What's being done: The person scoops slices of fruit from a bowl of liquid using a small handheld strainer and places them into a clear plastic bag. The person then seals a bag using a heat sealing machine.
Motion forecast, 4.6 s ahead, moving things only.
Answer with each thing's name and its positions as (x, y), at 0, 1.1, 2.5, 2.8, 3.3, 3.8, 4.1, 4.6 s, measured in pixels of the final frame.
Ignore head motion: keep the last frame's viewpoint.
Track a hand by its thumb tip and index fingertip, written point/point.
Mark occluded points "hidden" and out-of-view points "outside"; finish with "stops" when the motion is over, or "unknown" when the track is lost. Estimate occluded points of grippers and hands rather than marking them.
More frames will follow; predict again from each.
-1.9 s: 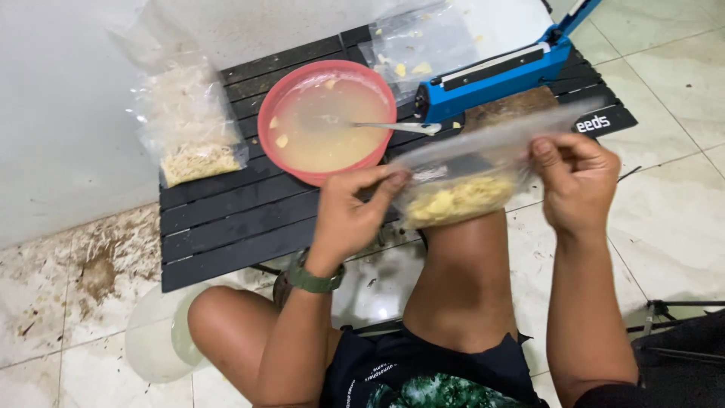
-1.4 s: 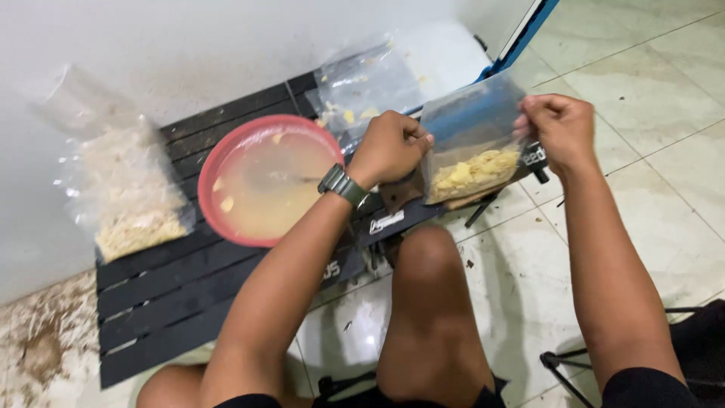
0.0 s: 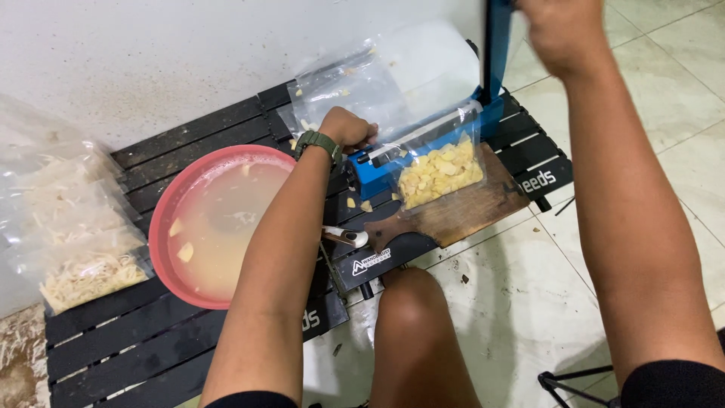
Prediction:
clear plastic bag full of yellow fruit slices: (437, 162) (418, 204) stops
blue heat sealer with hinged arm: (436, 134) (423, 140) (421, 149) stops
left hand: (372, 132)/(368, 140) (368, 121)/(363, 136) (360, 146)/(346, 155) (359, 146)/(348, 147) (362, 143)/(350, 139) stops
right hand: (514, 4)/outside (382, 159)/(357, 139) (396, 135)/(364, 139) stops

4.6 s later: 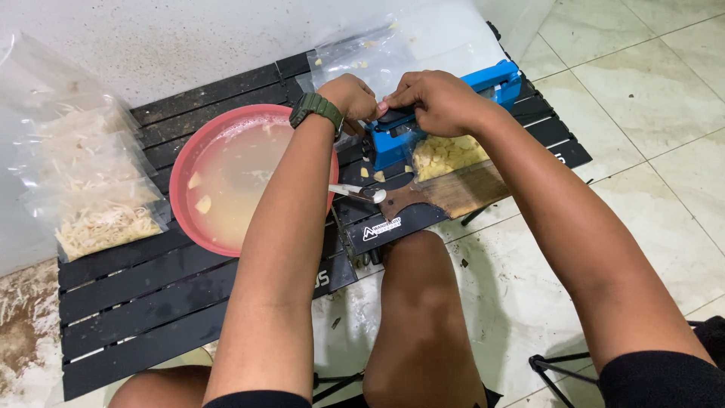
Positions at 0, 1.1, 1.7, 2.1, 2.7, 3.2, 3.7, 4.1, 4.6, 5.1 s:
clear plastic bag full of yellow fruit slices: (450, 155) (450, 155) (450, 155) (450, 155) (458, 136) (458, 127) (457, 63) (29, 4) outside outside
blue heat sealer with hinged arm: (446, 116) (445, 111) (453, 107) (471, 98) stops
left hand: (383, 112)/(373, 106) (388, 82)/(374, 80) (365, 96)/(347, 87) (395, 120)/(382, 105) (393, 144)/(390, 120) (418, 162)/(404, 101) (421, 81)/(407, 73) outside outside outside
right hand: (418, 105)/(386, 106) (412, 106)/(389, 84) unknown

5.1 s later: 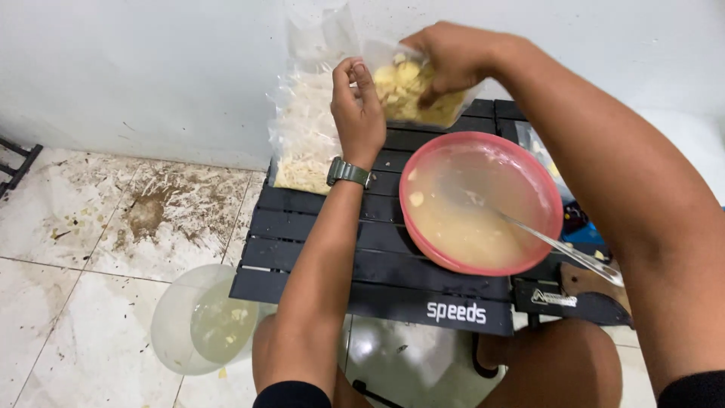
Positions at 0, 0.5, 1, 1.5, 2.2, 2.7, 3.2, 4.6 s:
clear plastic bag full of yellow fruit slices: (413, 86) (430, 118) (417, 119) (419, 115) (405, 115) (411, 118) stops
nearly empty clear plastic bag with a few fruit bits: (538, 153) (538, 153) (538, 153) (538, 153) (538, 153) (538, 153) (538, 153) (587, 161)
left hand: (361, 70)/(364, 62) (376, 140)/(363, 131) (390, 160)/(380, 150) (378, 164)/(371, 154) (385, 163)/(371, 152) (382, 170)/(372, 160) (396, 224)/(388, 212) (421, 241)/(417, 230)
right hand: (428, 108)/(409, 75) (434, 133)/(421, 108) (422, 117)/(420, 101) (439, 116)/(463, 99) (424, 141)/(433, 132) (495, 121)/(501, 101) (672, 216)/(679, 195) (670, 159)/(660, 153)

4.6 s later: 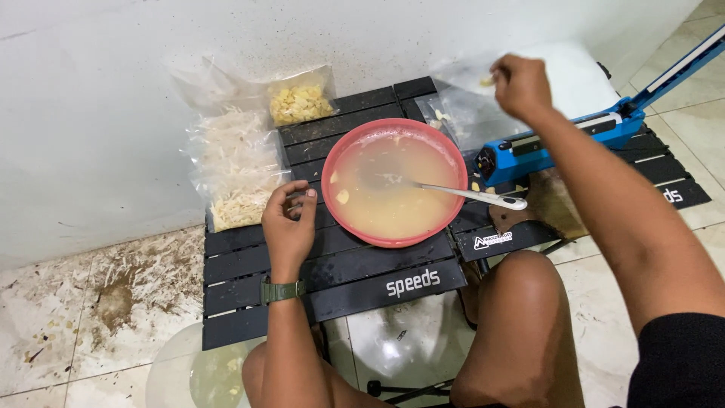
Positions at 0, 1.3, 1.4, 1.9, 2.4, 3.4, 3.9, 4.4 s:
nearly empty clear plastic bag with a few fruit bits: (473, 96) (282, 242) (290, 241) (337, 199) (341, 187) (344, 224) (352, 220) (356, 219)
left hand: (310, 192)/(307, 185) (248, 226)/(225, 212) (259, 224)/(238, 207) (324, 199)/(290, 170) (369, 208)/(367, 199) (336, 208)/(334, 211) (341, 202)/(338, 196) (347, 215)/(346, 195)
right hand: (498, 74)/(491, 71) (356, 187)/(352, 180) (362, 202)/(352, 190) (371, 196)/(382, 191) (360, 212)/(368, 204) (377, 197)/(380, 176) (383, 199)/(382, 197) (375, 221)/(375, 218)

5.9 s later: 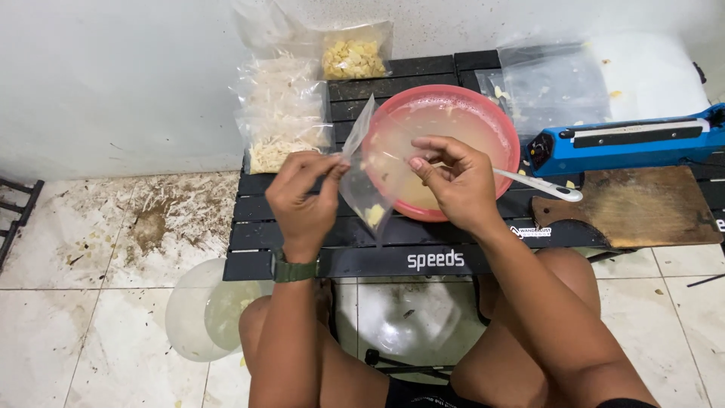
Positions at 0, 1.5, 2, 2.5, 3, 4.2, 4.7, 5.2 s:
nearly empty clear plastic bag with a few fruit bits: (374, 176) (384, 151) (385, 172) (391, 181) (389, 184) (368, 170) stops
small metal handheld strainer: (515, 178) (515, 178) (515, 178) (515, 178) (490, 164) (479, 159) (471, 173) (469, 162)
left hand: (345, 160)/(341, 157) (331, 167)/(330, 142) (367, 158)/(364, 151) (358, 161)/(356, 154) (370, 166)/(366, 163) (340, 157)/(336, 153) stops
right hand: (412, 162)/(416, 144) (430, 151)/(428, 144) (428, 155)/(425, 146) (444, 170)/(442, 167) (513, 181)/(521, 177) (526, 170)/(529, 153) (507, 178)/(509, 166) (518, 171)/(516, 158)

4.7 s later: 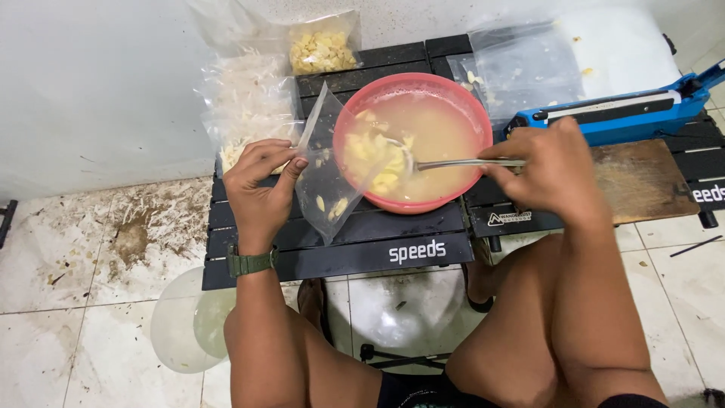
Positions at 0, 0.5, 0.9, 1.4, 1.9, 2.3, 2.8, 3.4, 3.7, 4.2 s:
nearly empty clear plastic bag with a few fruit bits: (335, 168) (335, 168) (334, 168) (337, 170) (336, 172) (337, 172) (334, 183) (328, 185) (336, 174) (347, 175)
small metal handheld strainer: (436, 165) (434, 154) (434, 156) (440, 150) (439, 156) (438, 160) (442, 150) (435, 166) (453, 167) (450, 159)
left hand: (304, 156)/(301, 155) (305, 157)/(303, 153) (303, 156)/(301, 154) (307, 157)/(305, 154) (308, 157)/(304, 155) (307, 158)/(305, 154) (310, 168)/(307, 163) (296, 167)/(292, 161) (310, 158)/(307, 151) (322, 155)/(319, 150)
right hand: (479, 166)/(481, 154) (490, 158)/(488, 145) (489, 161)/(488, 148) (501, 160)/(499, 145) (501, 160)/(499, 148) (505, 163)/(504, 152) (503, 156)/(505, 143) (494, 172)/(497, 159) (517, 176)/(516, 166) (512, 171)/(512, 158)

